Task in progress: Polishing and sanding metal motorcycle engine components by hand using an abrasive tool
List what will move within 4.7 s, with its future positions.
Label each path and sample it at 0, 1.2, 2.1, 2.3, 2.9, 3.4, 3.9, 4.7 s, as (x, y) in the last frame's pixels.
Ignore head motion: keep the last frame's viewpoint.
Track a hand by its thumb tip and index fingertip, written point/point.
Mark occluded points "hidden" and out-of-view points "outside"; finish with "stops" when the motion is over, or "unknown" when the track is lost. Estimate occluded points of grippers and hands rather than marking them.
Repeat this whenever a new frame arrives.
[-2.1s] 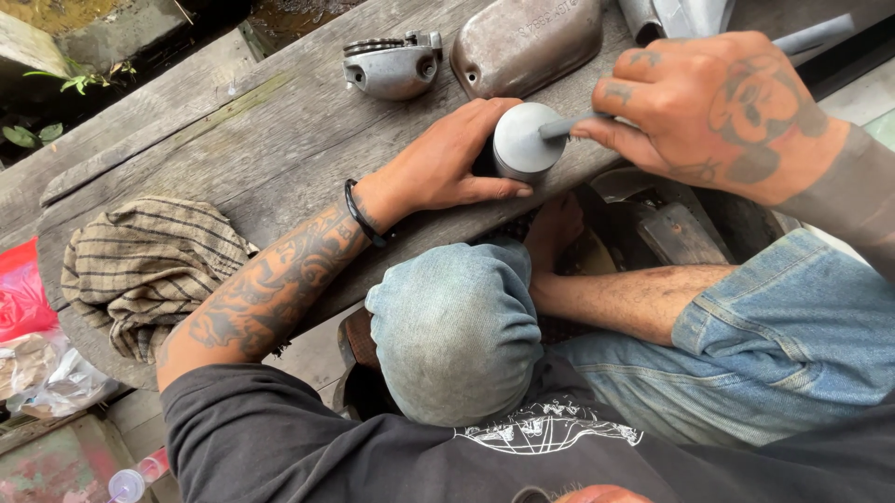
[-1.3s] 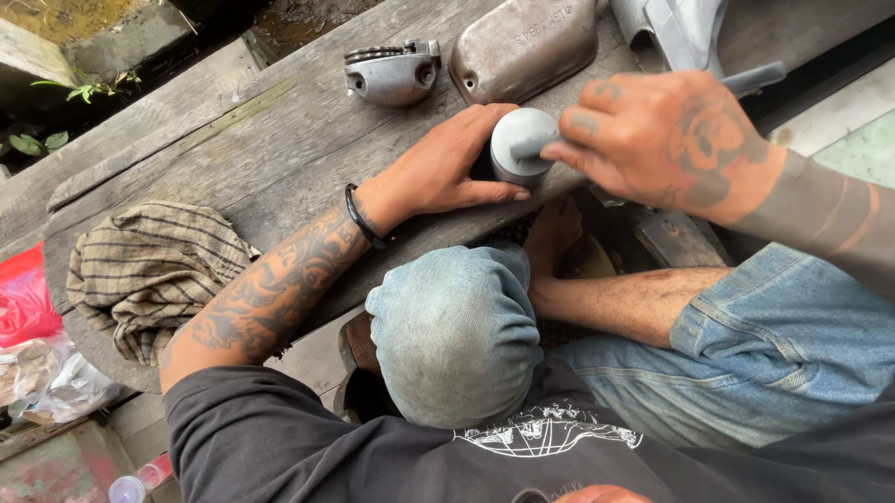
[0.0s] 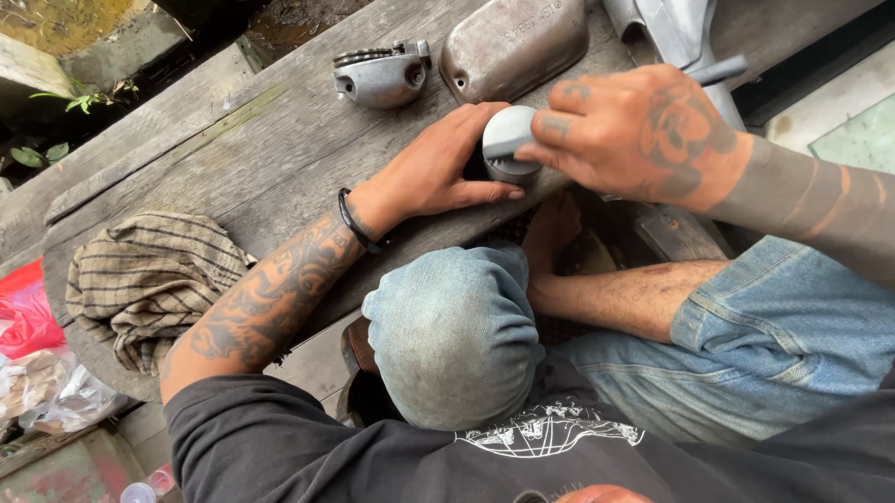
grey metal piston: (510, 144) (506, 139) (501, 139) (511, 153) (519, 142) (519, 160) (513, 175) (465, 111)
grey wire brush: (510, 147) (493, 174) (485, 157) (486, 132) (543, 148) (578, 149) (571, 148) (600, 112)
left hand: (521, 200)/(517, 119) (519, 190)/(516, 116) (519, 198)/(520, 115) (521, 197)/(523, 120) (522, 198)/(517, 112) (524, 200)/(525, 120) (516, 209)/(526, 138) (479, 150)/(455, 66)
right hand: (520, 147)/(561, 130) (509, 171)/(548, 165) (499, 146)/(539, 138) (492, 126)/(544, 113) (551, 150)/(595, 127) (586, 150)/(607, 121) (586, 152)/(589, 122) (598, 114)/(618, 84)

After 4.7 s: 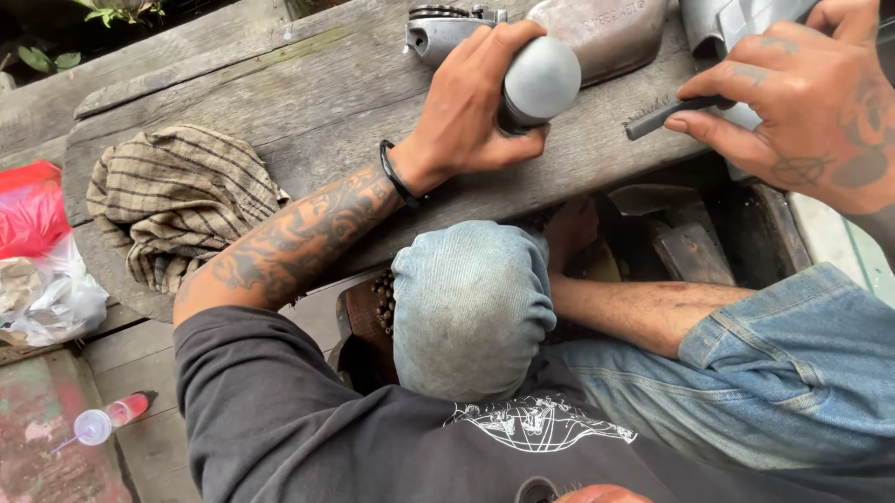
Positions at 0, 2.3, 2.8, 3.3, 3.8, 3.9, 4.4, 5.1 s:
grey metal piston: (537, 85) hidden outside outside outside stops
grey wire brush: (664, 115) (691, 111) (697, 110) (725, 100) (724, 86) (727, 88) (724, 86) (633, 141)
rusty oblong metal cover: (604, 31) (604, 31) (604, 31) (604, 31) (604, 31) (615, 48) (624, 62) (603, 128)
right hand: (663, 116)/(688, 91) (698, 111)/(734, 84) (703, 110)/(742, 81) (724, 94)/(765, 72) (726, 81)/(770, 64) (728, 80)/(770, 62) (725, 80)/(769, 61) (638, 133)/(669, 116)

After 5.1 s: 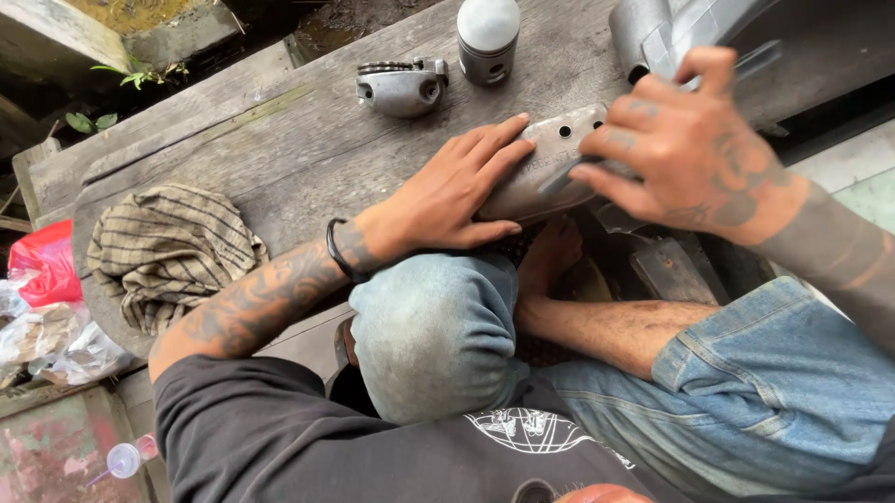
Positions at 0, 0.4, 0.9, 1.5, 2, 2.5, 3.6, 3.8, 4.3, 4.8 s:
grey wire brush: (564, 176) (536, 165) (516, 185) (546, 143) (539, 168) (492, 171) (516, 184) (533, 158) (526, 186) (541, 155)
rusty oblong metal cover: (545, 162) (509, 172) (491, 191) (493, 208) (505, 216) (487, 211) (504, 177) (513, 181) (495, 179) (504, 180)
left hand: (522, 230)/(533, 144) (515, 230)/(518, 135) (517, 232)/(517, 132) (517, 231)/(516, 129) (515, 228)/(515, 125) (505, 229)/(505, 126) (498, 224)/(502, 121) stops
right hand: (566, 168)/(594, 150) (541, 140)/(575, 135) (522, 163)/(554, 158) (550, 134)/(585, 132) (549, 156)/(581, 146) (493, 154)/(524, 136) (524, 171)/(559, 140) (543, 148)/(575, 119) (535, 171)/(563, 134) (549, 146)/(581, 114)

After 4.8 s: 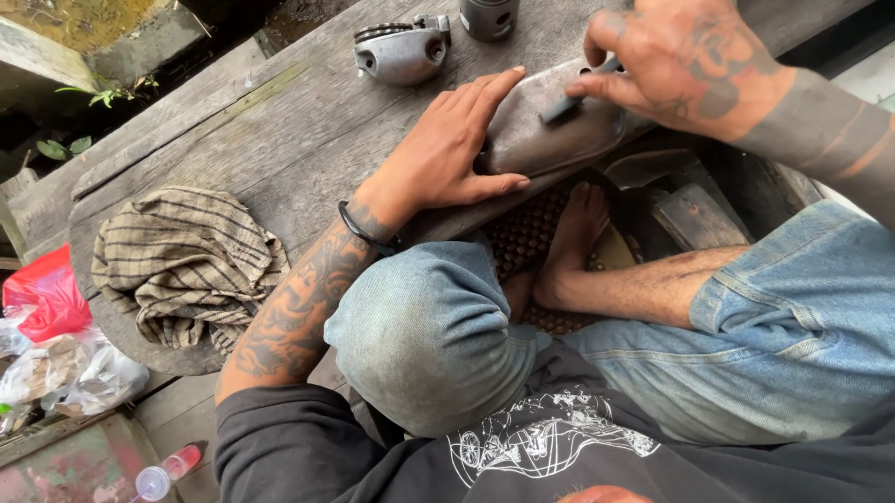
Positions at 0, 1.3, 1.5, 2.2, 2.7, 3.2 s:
grey wire brush: (564, 106) (549, 105) (542, 141) (543, 138) (557, 92) (547, 129)
right hand: (572, 94)/(604, 55) (553, 100)/(590, 62) (548, 122)/(587, 82) (547, 114)/(592, 79) (560, 83)/(603, 57) (557, 103)/(603, 78)

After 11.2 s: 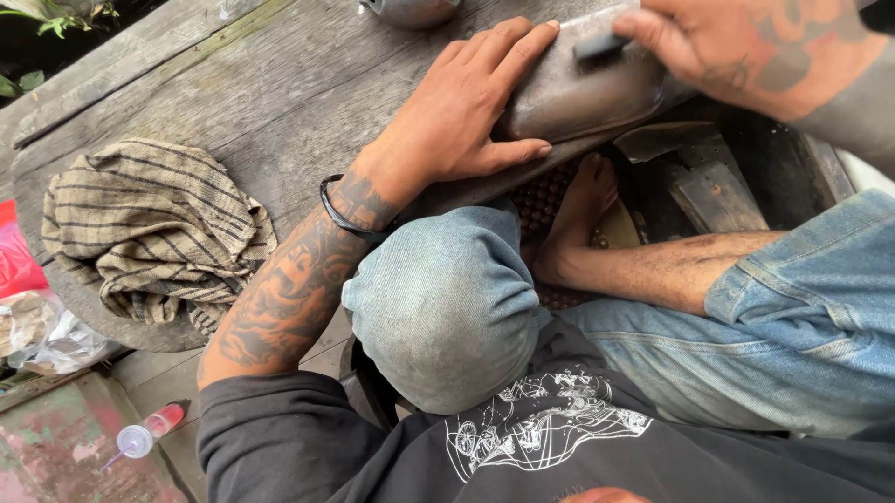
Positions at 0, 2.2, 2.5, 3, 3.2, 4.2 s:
grey wire brush: (603, 46) (595, 64) (613, 31) (599, 62) (606, 23) (582, 65)
right hand: (613, 35)/(666, 47) (613, 40)/(669, 41) (631, 13)/(680, 14) (612, 33)/(682, 39) (627, 0)/(685, 10) (599, 42)/(659, 41)

